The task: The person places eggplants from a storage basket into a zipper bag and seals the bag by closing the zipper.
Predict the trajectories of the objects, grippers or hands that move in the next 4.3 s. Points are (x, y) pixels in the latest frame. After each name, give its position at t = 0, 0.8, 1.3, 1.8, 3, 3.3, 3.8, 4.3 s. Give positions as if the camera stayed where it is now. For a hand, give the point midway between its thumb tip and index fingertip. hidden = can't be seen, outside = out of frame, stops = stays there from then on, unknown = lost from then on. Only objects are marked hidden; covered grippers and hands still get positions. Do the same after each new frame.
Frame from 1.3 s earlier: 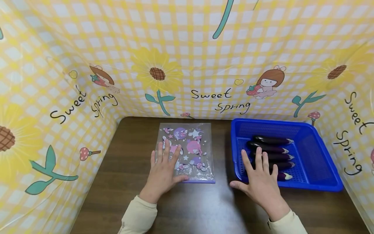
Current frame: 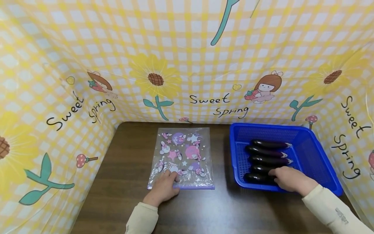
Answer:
dark purple eggplant: (264, 179) (264, 180) (264, 182) (265, 181) (264, 180) (266, 177) (259, 176) (243, 190)
right hand: (265, 177) (262, 180) (261, 180) (260, 180) (257, 177) (256, 174) (251, 171) (235, 185)

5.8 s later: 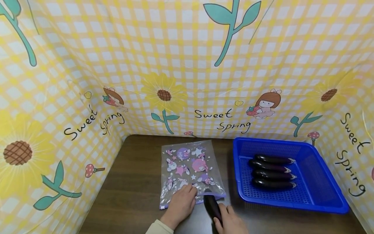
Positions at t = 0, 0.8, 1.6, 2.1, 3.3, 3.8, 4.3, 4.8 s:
dark purple eggplant: (214, 213) (213, 202) (213, 202) (212, 198) (209, 194) (212, 184) (212, 183) (213, 177)
right hand: (210, 210) (208, 205) (212, 213) (209, 213) (197, 218) (201, 209) (199, 213) (196, 213)

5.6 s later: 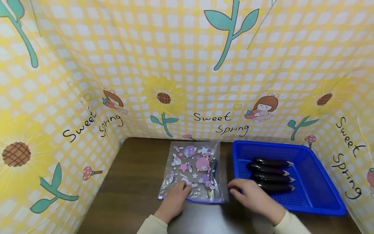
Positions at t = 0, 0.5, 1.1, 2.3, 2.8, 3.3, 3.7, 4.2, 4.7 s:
dark purple eggplant: (273, 187) (274, 189) (275, 190) (230, 205) (205, 213) (205, 203) (207, 203) (207, 199) (210, 200)
left hand: (180, 192) (169, 193) (170, 191) (169, 188) (171, 189) (172, 190) (172, 191) stops

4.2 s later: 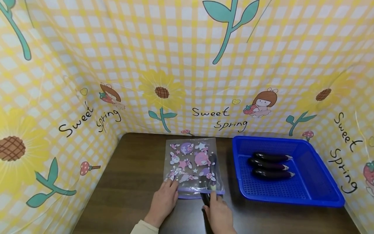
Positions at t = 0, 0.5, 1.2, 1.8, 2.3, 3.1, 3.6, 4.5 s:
dark purple eggplant: (205, 194) (208, 195) (206, 186) (206, 184) (205, 179) stops
right hand: (202, 200) (206, 213) (200, 203) (197, 207) (192, 209) (194, 208) (231, 174) (270, 172)

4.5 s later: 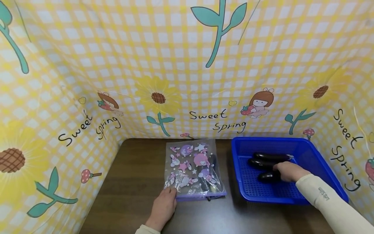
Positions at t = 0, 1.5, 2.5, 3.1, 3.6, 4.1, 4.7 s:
dark purple eggplant: (277, 177) (269, 168) (233, 193) (205, 214) (202, 209) (201, 200) (203, 202)
left hand: (169, 196) (170, 195) (176, 192) stops
right hand: (271, 172) (259, 172) (225, 195) (201, 215) (197, 207) (198, 205) (203, 212)

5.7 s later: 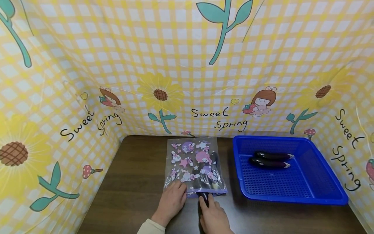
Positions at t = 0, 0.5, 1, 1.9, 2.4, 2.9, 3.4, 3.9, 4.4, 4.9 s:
dark purple eggplant: (200, 187) (200, 185) (198, 181) (197, 177) (196, 174) stops
right hand: (194, 205) (192, 203) (190, 213) (186, 209) (187, 210) (187, 210) (205, 189) (245, 163) (261, 164) (265, 168)

